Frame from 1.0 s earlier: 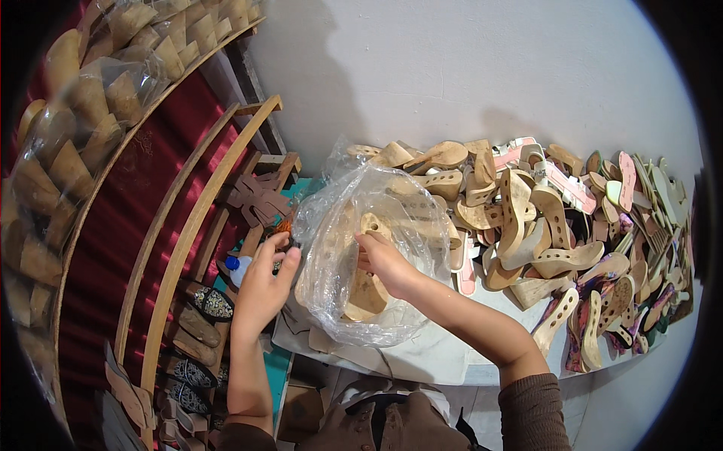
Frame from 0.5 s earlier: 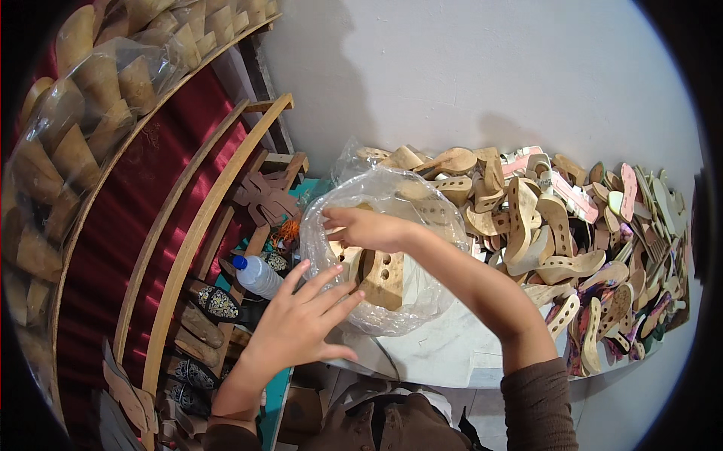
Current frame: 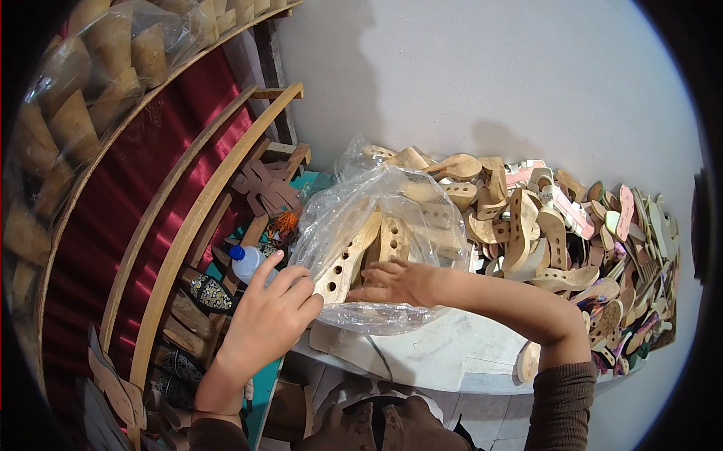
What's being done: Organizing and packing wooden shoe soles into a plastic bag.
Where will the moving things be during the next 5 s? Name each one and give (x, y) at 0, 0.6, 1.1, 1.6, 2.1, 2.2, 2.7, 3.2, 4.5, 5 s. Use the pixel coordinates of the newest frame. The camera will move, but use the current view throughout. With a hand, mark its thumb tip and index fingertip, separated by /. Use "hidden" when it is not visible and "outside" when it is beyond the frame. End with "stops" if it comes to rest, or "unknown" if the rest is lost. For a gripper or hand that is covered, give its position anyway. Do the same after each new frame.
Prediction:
clear plastic bag: (378, 248) (375, 251) (368, 247) (365, 234) (367, 243) (368, 241) (350, 241) (364, 244) (376, 250) (376, 251)
left hand: (303, 310)/(315, 303) (300, 307)/(311, 300) (290, 305)/(299, 298) (277, 298)/(286, 286) (271, 223)/(243, 179) (310, 241)/(276, 175) (313, 304)/(327, 266) (350, 241)/(318, 179) (338, 259)/(335, 240) (336, 256)/(334, 242)
right hand: (387, 296)/(355, 292) (383, 304)/(347, 294) (397, 207)/(386, 169) (414, 152)/(406, 142) (396, 194)/(373, 158) (395, 197)/(364, 152) (402, 176)/(368, 153) (390, 249)/(371, 202) (400, 294)/(377, 277) (391, 297)/(374, 275)

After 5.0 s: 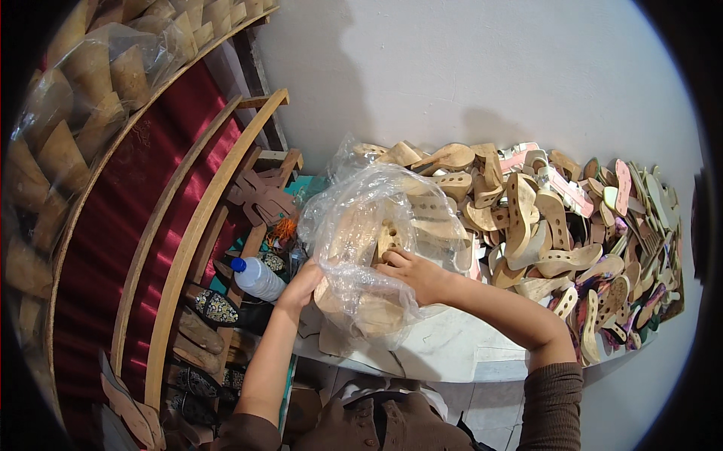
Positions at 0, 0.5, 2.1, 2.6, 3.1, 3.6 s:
tan wooden sole with holes: (387, 248) (387, 250) (392, 265) (388, 258) (391, 256) (393, 253)
left hand: (336, 259)/(333, 244) (338, 257)/(338, 244) (368, 342)/(365, 340) (369, 340)/(368, 340) (370, 340)/(370, 337) (371, 348)/(362, 345)
right hand: (395, 295)/(376, 274) (390, 295)/(365, 271) (393, 323)/(353, 310) (385, 319)/(347, 309) (378, 317)/(350, 302) (386, 302)/(367, 293)

